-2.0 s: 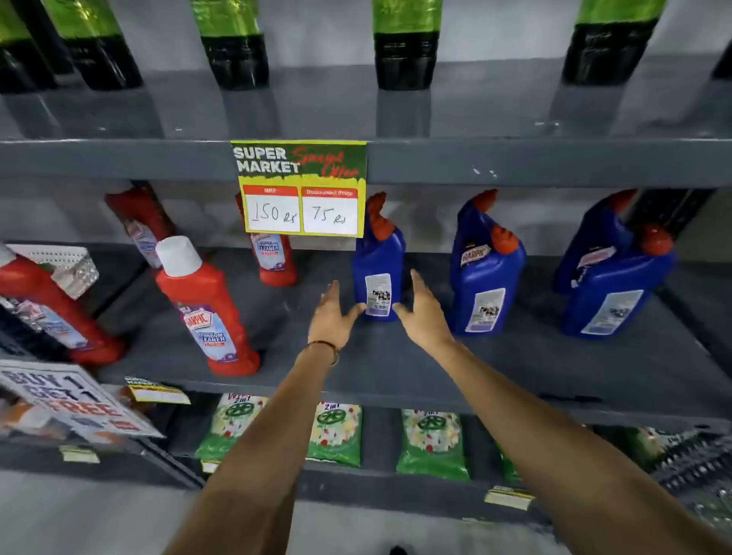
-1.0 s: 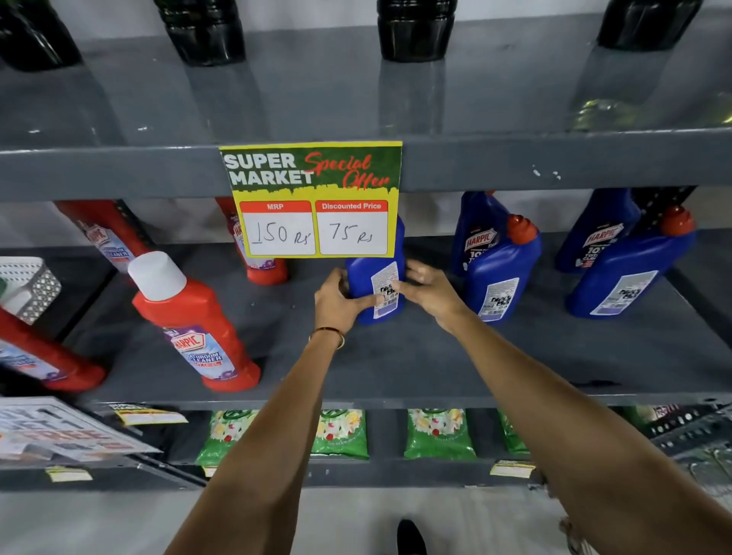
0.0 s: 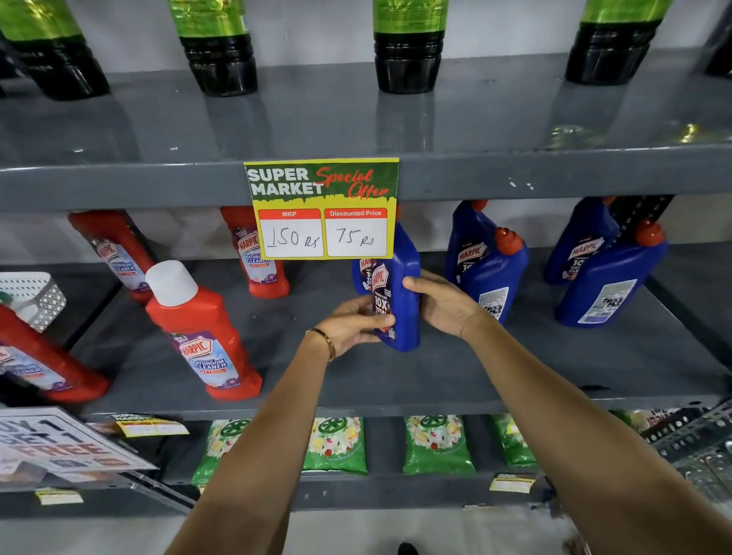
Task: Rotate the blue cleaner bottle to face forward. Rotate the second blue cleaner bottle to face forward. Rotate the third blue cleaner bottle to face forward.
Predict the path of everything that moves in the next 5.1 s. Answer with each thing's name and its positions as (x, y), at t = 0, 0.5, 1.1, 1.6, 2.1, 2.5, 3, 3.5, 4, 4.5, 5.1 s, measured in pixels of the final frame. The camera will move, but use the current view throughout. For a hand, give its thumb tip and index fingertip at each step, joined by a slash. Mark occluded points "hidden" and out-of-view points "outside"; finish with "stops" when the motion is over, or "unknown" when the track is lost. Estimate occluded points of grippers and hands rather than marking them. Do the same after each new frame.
blue Harpic cleaner bottle: (397, 286) (374, 305) stops
blue Harpic cleaner bottle: (493, 280) (493, 280) (493, 280) (493, 280) (491, 284) (506, 272) (536, 277) (508, 282) (494, 290) stops
left hand: (395, 323)/(397, 304) (394, 340)/(359, 314) (393, 351)/(359, 346) (478, 337)/(445, 315) (483, 327)/(459, 300) (503, 309)/(473, 299) (505, 327)/(495, 311) (513, 327)/(471, 308) (495, 334)/(458, 323) (562, 344)/(531, 326) (605, 315)/(574, 288)
right hand: (395, 286)/(382, 270) (395, 307)/(385, 285) (457, 331)/(461, 327) (499, 313)/(519, 294) (497, 313)/(496, 296) (500, 299)/(498, 265) (527, 302)/(509, 277) (520, 297)/(508, 269) (516, 316)/(504, 284) (602, 314)/(621, 309) (615, 299)/(615, 285)

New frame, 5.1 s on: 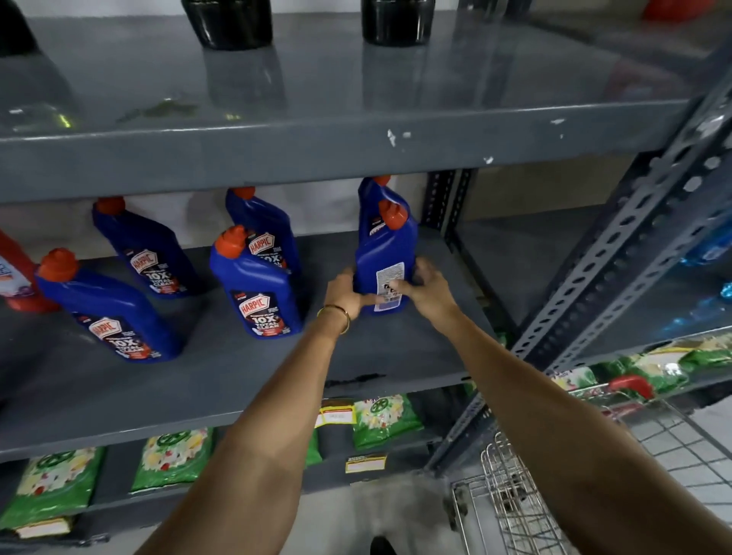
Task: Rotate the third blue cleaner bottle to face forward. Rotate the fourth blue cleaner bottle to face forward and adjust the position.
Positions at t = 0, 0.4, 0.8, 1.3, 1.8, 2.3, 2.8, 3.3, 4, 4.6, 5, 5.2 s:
blue Harpic cleaner bottle: (385, 261) (387, 250) (396, 261) (393, 258) (394, 263) (399, 276) (412, 305) (417, 312) stops
left hand: (386, 301)/(368, 274) (400, 291)/(372, 284) (381, 298)/(388, 293) (399, 297)/(372, 289) (391, 302)/(374, 294) (389, 316)/(376, 310) (400, 348)/(383, 336) (405, 355)/(384, 344) (312, 373)/(289, 354) (237, 342)/(210, 328) (255, 329)/(249, 315) (253, 332)/(247, 324)
right hand: (392, 284)/(400, 268) (367, 270)/(385, 253) (396, 268)/(384, 258) (419, 256)/(410, 236) (406, 302)/(404, 292) (409, 311)/(410, 304) (423, 341)/(422, 331) (428, 348)/(426, 338) (416, 370)/(435, 365) (287, 336)/(305, 320) (276, 317)/(284, 297) (281, 318)/(291, 304)

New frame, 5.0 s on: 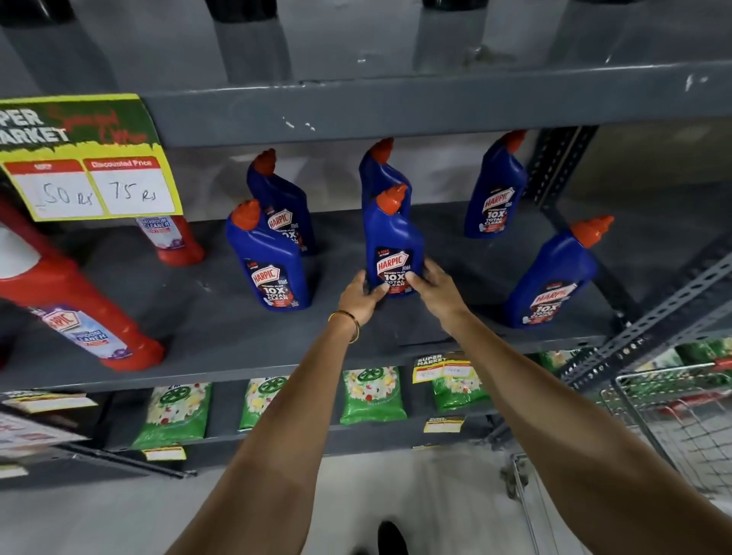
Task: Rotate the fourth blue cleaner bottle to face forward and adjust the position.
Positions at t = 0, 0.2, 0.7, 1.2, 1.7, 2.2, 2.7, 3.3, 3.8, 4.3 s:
blue Harpic cleaner bottle: (268, 261) (268, 261) (268, 261) (268, 261) (268, 261) (268, 261) (271, 260) (275, 275) (273, 298) (274, 298)
blue Harpic cleaner bottle: (393, 245) (395, 252) (401, 282) (404, 287) stops
left hand: (387, 285)/(374, 273) (387, 287)/(375, 281) (387, 313)/(373, 311) (392, 319)/(375, 316) (340, 326)/(323, 323) (262, 328)/(253, 322) (261, 300)/(256, 294) (258, 305)/(257, 308) (256, 325)/(251, 328) (246, 336)/(233, 327)
right hand: (405, 275)/(408, 258) (410, 277)/(413, 265) (419, 306)/(419, 294) (421, 311)/(420, 300) (419, 330)/(444, 319) (332, 336)/(356, 324) (288, 296)/(313, 277) (297, 301)/(308, 291) (295, 320)/(305, 313) (303, 326)/(319, 314)

